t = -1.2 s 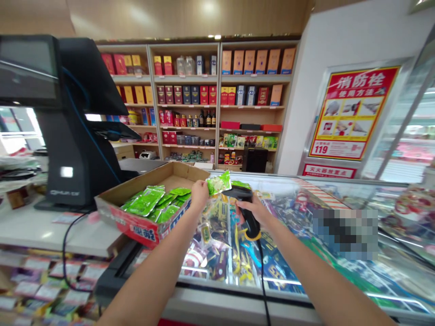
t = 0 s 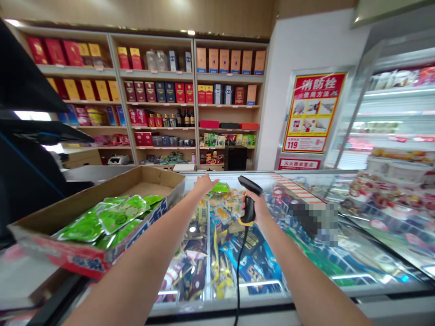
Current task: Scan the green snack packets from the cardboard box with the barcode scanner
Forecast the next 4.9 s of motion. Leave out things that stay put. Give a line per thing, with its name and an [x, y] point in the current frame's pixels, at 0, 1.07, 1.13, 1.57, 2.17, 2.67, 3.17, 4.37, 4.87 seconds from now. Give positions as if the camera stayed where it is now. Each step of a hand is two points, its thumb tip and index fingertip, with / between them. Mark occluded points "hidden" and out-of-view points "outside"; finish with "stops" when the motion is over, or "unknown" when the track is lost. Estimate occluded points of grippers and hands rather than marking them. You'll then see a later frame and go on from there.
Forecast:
black barcode scanner: [250, 196] [248, 189] [246, 189] [233, 197] [259, 189] [245, 202] [245, 201] [244, 203] [221, 203]
green snack packet: hidden hidden hidden [209, 192] [209, 192] [211, 192] [209, 183] [198, 191] [166, 188]
green snack packet: [220, 188] [220, 188] [220, 188] [208, 211] [213, 237] stops
left hand: [219, 179]/[209, 178] [190, 241]/[180, 206] [188, 245]/[179, 208] [202, 228]/[194, 206] [203, 196]/[201, 191] [212, 191]/[203, 186] [202, 183]/[196, 187] [190, 193]/[184, 197] [151, 196]/[145, 197]
right hand: [245, 189]/[245, 194] [243, 186]/[242, 188] [241, 185]/[240, 187] [228, 194]/[229, 198] [253, 185]/[250, 188] [240, 196]/[236, 199] [239, 196]/[236, 199] [236, 200]/[235, 203] [212, 200]/[212, 205]

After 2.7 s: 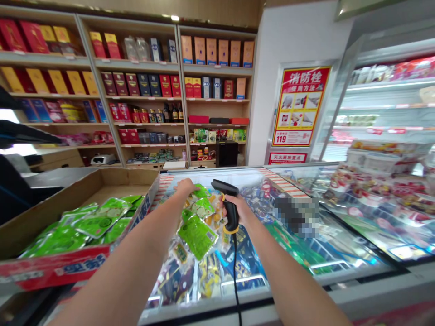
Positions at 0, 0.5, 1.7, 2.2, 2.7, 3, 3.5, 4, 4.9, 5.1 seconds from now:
black barcode scanner: [230, 201] [230, 201] [229, 203] [204, 204] [179, 212] [206, 205] [220, 204] [216, 209] [213, 212] [212, 211]
green snack packet: [199, 191] [195, 183] [184, 191] [148, 191] [76, 218] stops
left hand: [200, 190]/[191, 185] [187, 184]/[181, 188] [174, 195]/[168, 200] [129, 201]/[122, 202] [77, 208]/[53, 197] [167, 208]/[173, 201] [173, 214]/[167, 213] [182, 202]/[179, 198] [185, 207]/[182, 201] [185, 206]/[181, 201]
right hand: [225, 196]/[222, 199] [224, 195]/[222, 198] [220, 200]/[221, 203] [194, 203]/[196, 207] [168, 212]/[171, 214] [197, 203]/[198, 207] [211, 201]/[211, 203] [207, 205]/[206, 207] [203, 210]/[205, 217] [203, 210]/[204, 215]

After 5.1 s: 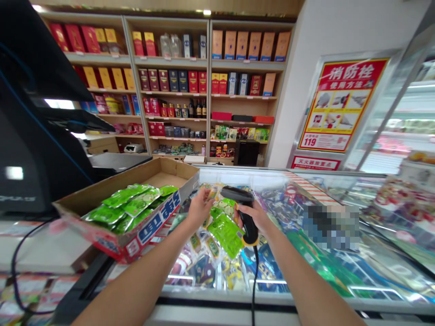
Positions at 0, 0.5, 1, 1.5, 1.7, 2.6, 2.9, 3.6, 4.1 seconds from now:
black barcode scanner: [245, 208] [233, 202] [215, 194] [241, 199] [240, 199] [239, 200] [238, 202] [236, 204] [210, 193]
small clear snack packet: [212, 193] [186, 176] hidden hidden hidden hidden hidden hidden hidden
small clear snack packet: hidden hidden hidden hidden hidden [205, 188] [204, 191] [206, 190] [171, 171]
left hand: [215, 199]/[211, 194] [190, 177]/[184, 178] [161, 173]/[162, 175] [212, 185]/[210, 181] [208, 189]/[208, 188] [211, 191]/[202, 189] [213, 197]/[201, 195] [213, 197]/[203, 195] [179, 173]/[174, 175]
right hand: [236, 205]/[236, 211] [223, 199]/[224, 203] [206, 191]/[208, 195] [232, 195]/[233, 203] [230, 196]/[232, 205] [230, 195]/[231, 203] [230, 196]/[230, 204] [226, 201]/[227, 208] [199, 190]/[202, 195]

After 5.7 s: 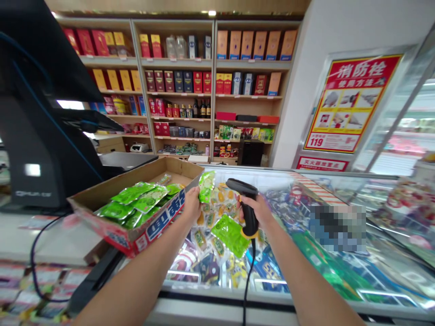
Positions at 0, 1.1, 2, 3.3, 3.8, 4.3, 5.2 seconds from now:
black barcode scanner: [247, 202] [244, 204] [214, 193] [249, 204] [248, 205] [230, 198] [238, 195]
green snack packet: hidden [209, 192] [150, 199] [150, 199] [150, 199] [150, 199] hidden
green snack packet: [231, 235] [231, 235] [231, 235] hidden [212, 191] [192, 193] [150, 199]
right hand: [239, 197]/[237, 200] [235, 205]/[236, 210] [204, 191]/[208, 199] [238, 200]/[240, 204] [237, 201]/[240, 210] [220, 194]/[223, 201] [228, 191]/[230, 198]

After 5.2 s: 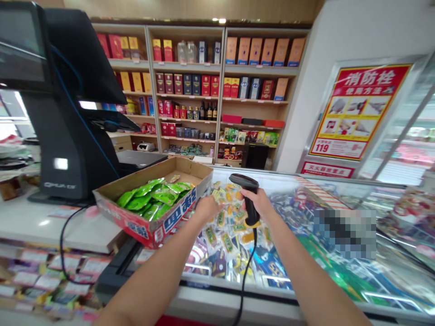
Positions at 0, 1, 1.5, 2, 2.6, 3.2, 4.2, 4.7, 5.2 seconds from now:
black barcode scanner: [249, 195] [247, 206] [246, 206] [240, 202] [219, 185] [252, 204] [246, 208] [245, 208] [235, 198]
small clear snack packet: hidden [214, 191] [216, 188] [195, 188] [167, 188] [167, 188] hidden hidden hidden
small clear snack packet: hidden hidden hidden hidden hidden hidden [217, 187] [208, 179] [197, 171]
left hand: [222, 204]/[212, 203] [220, 193]/[213, 192] [220, 192]/[212, 192] unknown
right hand: [239, 190]/[241, 197] [239, 202]/[239, 207] [238, 203]/[238, 210] [231, 198]/[232, 205] [210, 184]/[213, 190] [242, 198]/[244, 206] [237, 205]/[241, 212] [236, 206]/[240, 214] [225, 195]/[229, 201]

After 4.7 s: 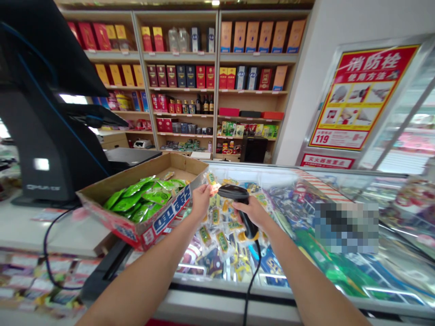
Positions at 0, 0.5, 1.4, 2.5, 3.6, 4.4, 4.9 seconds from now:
black barcode scanner: [241, 206] [230, 195] [244, 197] [240, 205] [228, 193] [240, 193] [243, 200]
small clear snack packet: [201, 176] [189, 168] [120, 201] stops
small clear snack packet: hidden hidden hidden [210, 186] [185, 168] [141, 201] [141, 201]
right hand: [231, 203]/[236, 211] [219, 192]/[223, 198] [234, 194]/[237, 202] [230, 205]/[235, 209] [218, 191]/[222, 196] [227, 189]/[233, 195] [235, 195]/[236, 200]

